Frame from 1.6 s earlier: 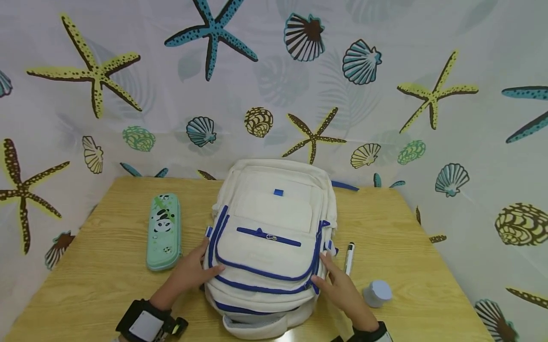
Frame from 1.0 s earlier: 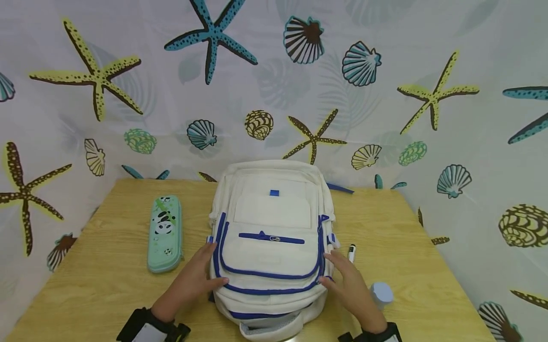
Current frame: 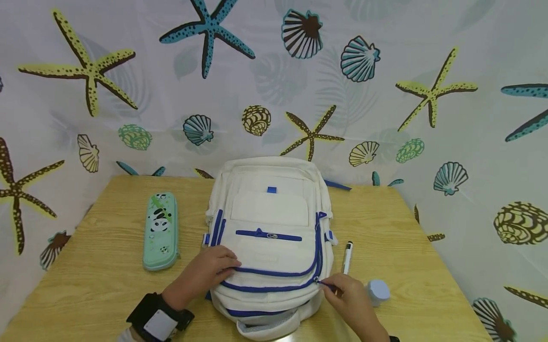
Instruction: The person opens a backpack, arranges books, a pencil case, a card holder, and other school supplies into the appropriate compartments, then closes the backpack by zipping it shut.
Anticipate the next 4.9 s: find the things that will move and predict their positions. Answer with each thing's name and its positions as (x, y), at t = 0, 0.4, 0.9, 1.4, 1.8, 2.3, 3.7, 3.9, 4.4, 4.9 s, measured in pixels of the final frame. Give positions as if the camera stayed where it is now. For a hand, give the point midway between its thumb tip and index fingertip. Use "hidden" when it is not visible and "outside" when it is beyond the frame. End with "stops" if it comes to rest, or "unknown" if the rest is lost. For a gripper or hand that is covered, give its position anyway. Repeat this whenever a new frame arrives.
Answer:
left hand: (241, 265) (240, 264) (241, 263) (241, 263) (242, 263) (246, 264) (258, 269) (257, 267) (229, 216) (224, 205)
right hand: (321, 281) (315, 284) (306, 288) (294, 293) (285, 295) (278, 295) (258, 300) (262, 301) (315, 271) (335, 266)

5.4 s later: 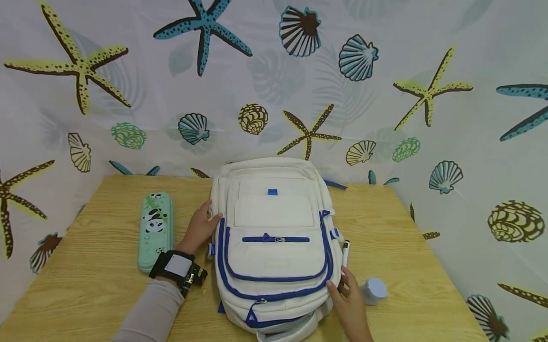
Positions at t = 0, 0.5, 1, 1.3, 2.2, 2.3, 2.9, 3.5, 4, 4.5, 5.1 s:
left hand: (219, 204) (221, 207) (218, 211) (216, 213) (212, 220) (212, 220) (231, 236) (277, 296) (282, 297) (272, 304) (266, 305)
right hand: (333, 267) (332, 266) (331, 262) (331, 259) (333, 252) (334, 252) (322, 255) (296, 280) (293, 279) (294, 278) (292, 283)

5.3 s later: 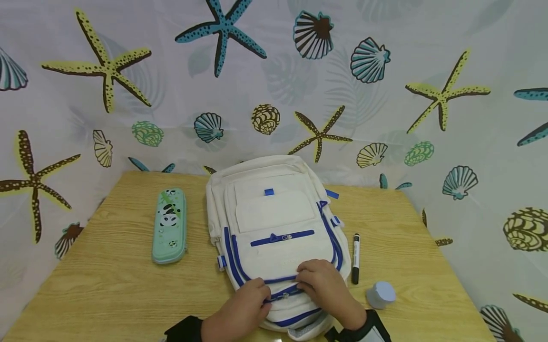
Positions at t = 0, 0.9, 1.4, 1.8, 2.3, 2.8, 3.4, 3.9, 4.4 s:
left hand: (272, 298) (257, 295) (249, 294) (236, 288) (232, 278) (229, 264) (228, 252) (227, 244) (225, 237)
right hand: (298, 279) (296, 271) (297, 269) (297, 266) (297, 264) stops

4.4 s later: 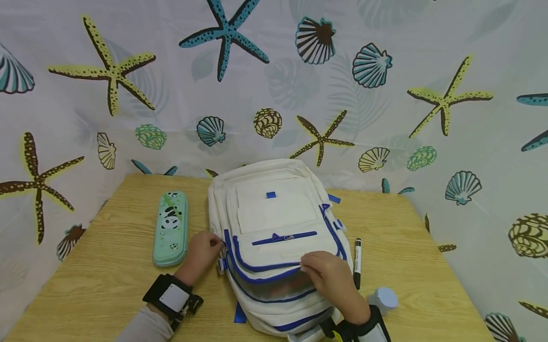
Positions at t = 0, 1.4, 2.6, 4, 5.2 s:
mint green panda pencil case: (171, 229) (170, 228) (167, 267) (266, 268) (273, 253)
left hand: (226, 241) (182, 230) (162, 276) (262, 275) (275, 252)
right hand: (301, 261) (296, 221) stops

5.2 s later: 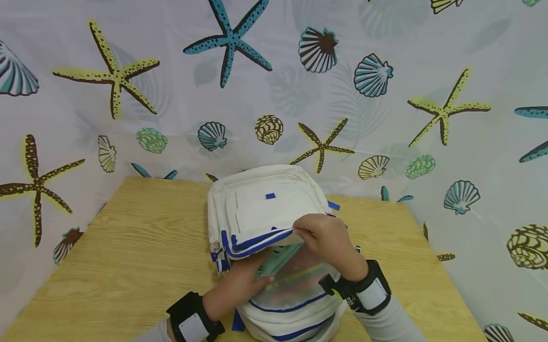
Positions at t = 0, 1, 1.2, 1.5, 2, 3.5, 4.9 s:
small pale blue container: hidden hidden hidden hidden hidden (383, 309) (357, 275)
left hand: (275, 258) (271, 248) (268, 245) (266, 241) stops
right hand: (294, 227) (294, 229) (294, 229) (295, 230) (298, 232) (377, 295) (354, 268)

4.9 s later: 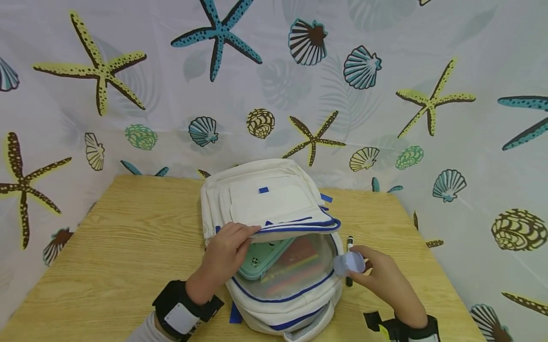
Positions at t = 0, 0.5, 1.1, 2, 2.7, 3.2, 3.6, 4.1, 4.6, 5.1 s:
small pale blue container: (349, 264) (311, 257) (294, 252) hidden hidden hidden hidden hidden hidden hidden
left hand: (259, 230) (258, 230) (260, 230) (261, 265) (265, 293) (257, 284) (221, 249) (220, 246) (221, 251) (219, 256)
right hand: (347, 258) (308, 250) (298, 247) (340, 237) (333, 253) stops

